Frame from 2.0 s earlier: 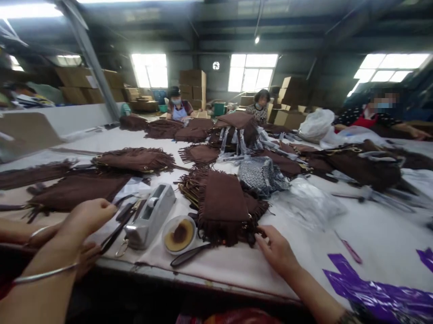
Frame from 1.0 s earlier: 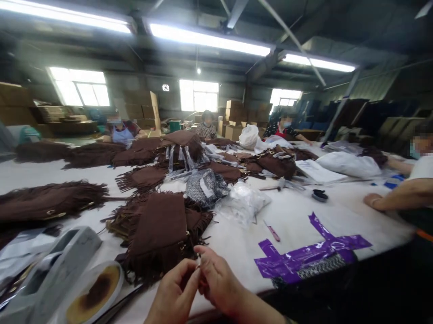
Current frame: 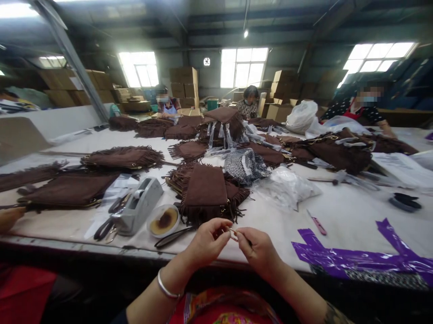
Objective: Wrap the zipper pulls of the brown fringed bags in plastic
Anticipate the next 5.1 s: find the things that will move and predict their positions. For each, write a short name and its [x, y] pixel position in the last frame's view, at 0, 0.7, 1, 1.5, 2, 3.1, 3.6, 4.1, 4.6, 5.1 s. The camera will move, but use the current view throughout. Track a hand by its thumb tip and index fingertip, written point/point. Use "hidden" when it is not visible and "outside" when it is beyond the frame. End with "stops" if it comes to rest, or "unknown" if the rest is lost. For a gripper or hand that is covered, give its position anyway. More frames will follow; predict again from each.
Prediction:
brown wrist strap with gold clasp: [237, 237] [244, 232] [247, 231] [249, 230] [251, 246] [238, 240] [225, 203] [223, 204] [227, 213] [224, 248]
left hand: [232, 233]/[233, 227] [225, 216]/[227, 217] [225, 211]/[227, 209] [222, 203]/[226, 205] [219, 198]/[223, 198] [219, 207]/[223, 206] [218, 204]/[222, 205] [218, 203]/[222, 206] [218, 204]/[221, 207] [229, 232]/[230, 239]
right hand: [238, 234]/[232, 238] [241, 234]/[237, 227] [245, 232]/[240, 226] [244, 229]/[239, 227] [235, 208]/[229, 209] [226, 204]/[222, 207] [225, 204]/[223, 203] [223, 206]/[221, 205] [226, 214]/[224, 207] [227, 265]/[224, 265]

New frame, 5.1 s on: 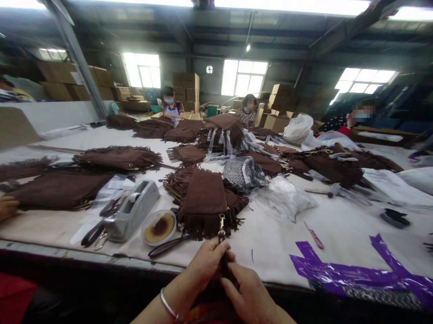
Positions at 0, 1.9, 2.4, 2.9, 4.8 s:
brown wrist strap with gold clasp: [224, 261] hidden hidden [215, 242] hidden
clear plastic sleeve: hidden [240, 175] [242, 175] [253, 200] hidden
right hand: [227, 280]/[223, 279] [240, 180]/[239, 178] [237, 178]/[238, 178] [255, 199]/[255, 202] [151, 252]/[153, 235]

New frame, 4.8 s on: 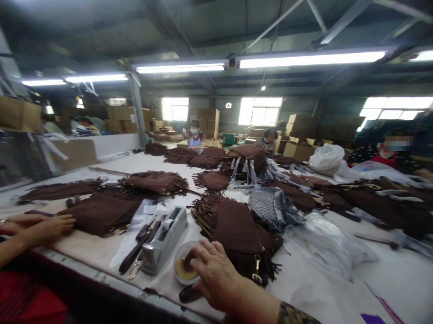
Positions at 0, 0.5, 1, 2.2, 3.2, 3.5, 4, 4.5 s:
brown wrist strap with gold clasp: hidden hidden [265, 289] [270, 286] [286, 321] [281, 322] [268, 314] [269, 318]
clear plastic sleeve: hidden [274, 287] [274, 293] outside outside outside outside outside
right hand: [190, 289]/[190, 268] [283, 304]/[282, 294] [283, 307]/[275, 304] outside outside outside [261, 265]/[259, 266] [264, 266]/[262, 257]

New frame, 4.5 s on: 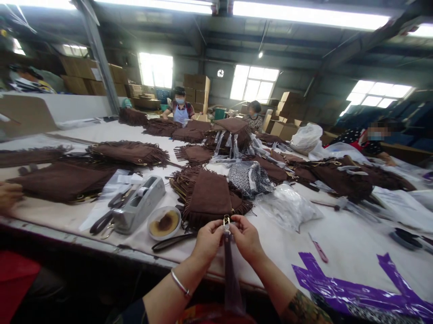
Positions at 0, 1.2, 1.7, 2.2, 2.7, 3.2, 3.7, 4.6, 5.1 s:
brown wrist strap with gold clasp: [228, 261] [226, 246] [219, 269] [217, 265] [220, 256] [221, 251] [218, 249] [208, 265] [215, 243]
clear plastic sleeve: [230, 272] [226, 246] [217, 284] [215, 279] [217, 268] [221, 251] [218, 249] [205, 280] [216, 237]
left hand: [228, 226]/[227, 222] [228, 219]/[226, 226] [231, 247]/[227, 252] [227, 236]/[228, 247] [227, 226]/[230, 235] [227, 229]/[230, 239] [223, 232]/[225, 242] [221, 234]/[222, 242] [221, 237]/[220, 247]
right hand: [230, 225]/[230, 218] [230, 211]/[228, 216] [239, 207]/[239, 212] [225, 216]/[228, 223] [224, 218]/[226, 225] [221, 219]/[222, 222] [225, 215]/[226, 219] [232, 226]/[227, 219] [222, 234]/[223, 237]

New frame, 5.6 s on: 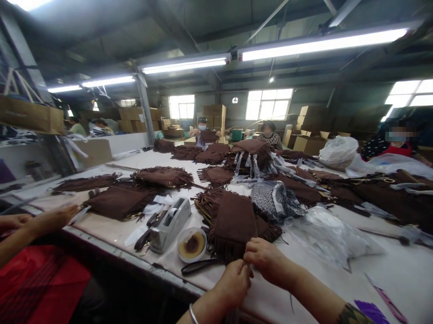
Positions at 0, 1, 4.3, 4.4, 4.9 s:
clear plastic sleeve: [249, 268] [246, 269] outside [239, 271] [244, 259]
right hand: [248, 264]/[252, 269] [248, 263]/[248, 266] [220, 268]/[223, 273] [237, 265]/[241, 272] [245, 266]/[248, 274]

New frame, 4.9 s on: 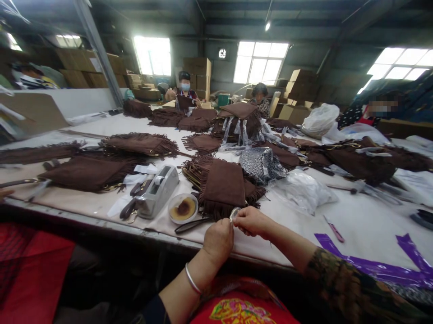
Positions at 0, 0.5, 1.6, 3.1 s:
brown wrist strap with gold clasp: hidden hidden [225, 254] [233, 259]
clear plastic sleeve: [233, 217] [234, 216] [222, 262] [231, 268]
left hand: [229, 225]/[230, 230] [229, 227]/[230, 216] [236, 224]/[234, 228] [236, 230]/[229, 215]
right hand: [235, 222]/[238, 227] [237, 223]/[239, 227] [240, 228]/[240, 234] [239, 228]/[238, 239]

